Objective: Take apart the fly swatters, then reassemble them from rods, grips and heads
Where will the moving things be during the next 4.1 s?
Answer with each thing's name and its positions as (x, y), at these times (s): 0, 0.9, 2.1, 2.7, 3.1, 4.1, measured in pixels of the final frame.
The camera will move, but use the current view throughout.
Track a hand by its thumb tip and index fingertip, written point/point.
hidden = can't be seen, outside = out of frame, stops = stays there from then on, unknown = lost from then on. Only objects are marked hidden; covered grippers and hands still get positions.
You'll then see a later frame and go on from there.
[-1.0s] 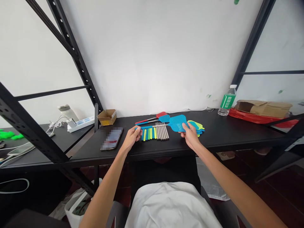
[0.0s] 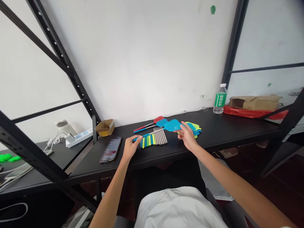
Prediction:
blue fly swatter: (162, 129) (154, 128) (157, 124) stops
left hand: (142, 137)/(142, 138) (139, 137)/(139, 138) (140, 133)/(142, 131) (139, 134)/(142, 131) (142, 136)/(143, 134) (145, 140)/(145, 136)
right hand: (180, 125)/(181, 121) (176, 129)/(174, 124) (174, 131)/(171, 130) (174, 132)/(170, 131) (171, 134)/(168, 134) (170, 140)/(173, 141)

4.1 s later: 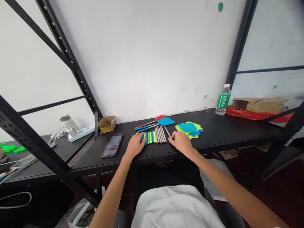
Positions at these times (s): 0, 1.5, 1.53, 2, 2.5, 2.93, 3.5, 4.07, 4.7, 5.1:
metal rod: (168, 132) (182, 124) (181, 124) (180, 129) (177, 129) (170, 131) (161, 134) stops
right hand: (171, 139)/(174, 140) (175, 129)/(175, 129) (175, 129)/(174, 129) (174, 130)/(171, 130) (174, 127)/(175, 130) (175, 127)/(172, 129) (173, 129)/(170, 131) (171, 130)/(168, 132) stops

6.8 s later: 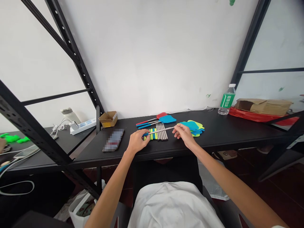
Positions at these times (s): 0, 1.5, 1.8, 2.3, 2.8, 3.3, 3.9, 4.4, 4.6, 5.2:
right hand: (174, 126)/(175, 130) (173, 127)/(177, 136) (173, 126)/(174, 135) (172, 128)/(172, 131) (172, 128)/(175, 134) (171, 128)/(173, 136) (171, 130)/(170, 130) (170, 130)/(171, 132) (170, 130)/(172, 134) (169, 131)/(169, 132)

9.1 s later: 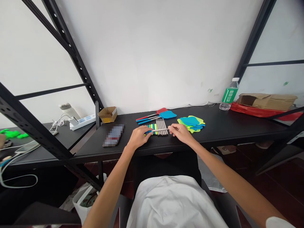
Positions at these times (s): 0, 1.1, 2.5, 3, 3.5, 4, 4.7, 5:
blue mesh swatter head: (190, 121) (190, 121) (199, 105) (200, 103) (201, 103) (197, 110) (188, 119) (185, 123)
right hand: (169, 127)/(172, 134) (169, 128)/(169, 130) (204, 112)/(204, 113) (206, 107)/(210, 102) (205, 107)/(207, 103) (198, 112)/(202, 98) (190, 117)/(191, 111) (189, 122)/(185, 115)

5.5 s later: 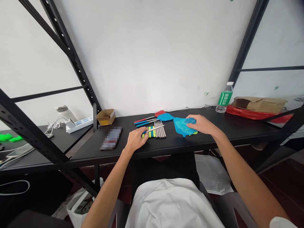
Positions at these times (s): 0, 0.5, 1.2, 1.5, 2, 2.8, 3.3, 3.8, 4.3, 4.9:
blue mesh swatter head: (185, 126) (187, 126) (181, 119) (179, 119) (177, 120) (177, 120) (177, 120) (176, 120) (176, 121) (174, 125)
right hand: (189, 125)/(186, 123) (188, 125)/(189, 125) (185, 123)/(185, 116) (183, 124)/(183, 117) (181, 124)/(182, 119) (181, 125)/(182, 118) (181, 124)/(182, 118) (180, 124)/(181, 118) (178, 123)/(179, 118) (176, 127)/(176, 124)

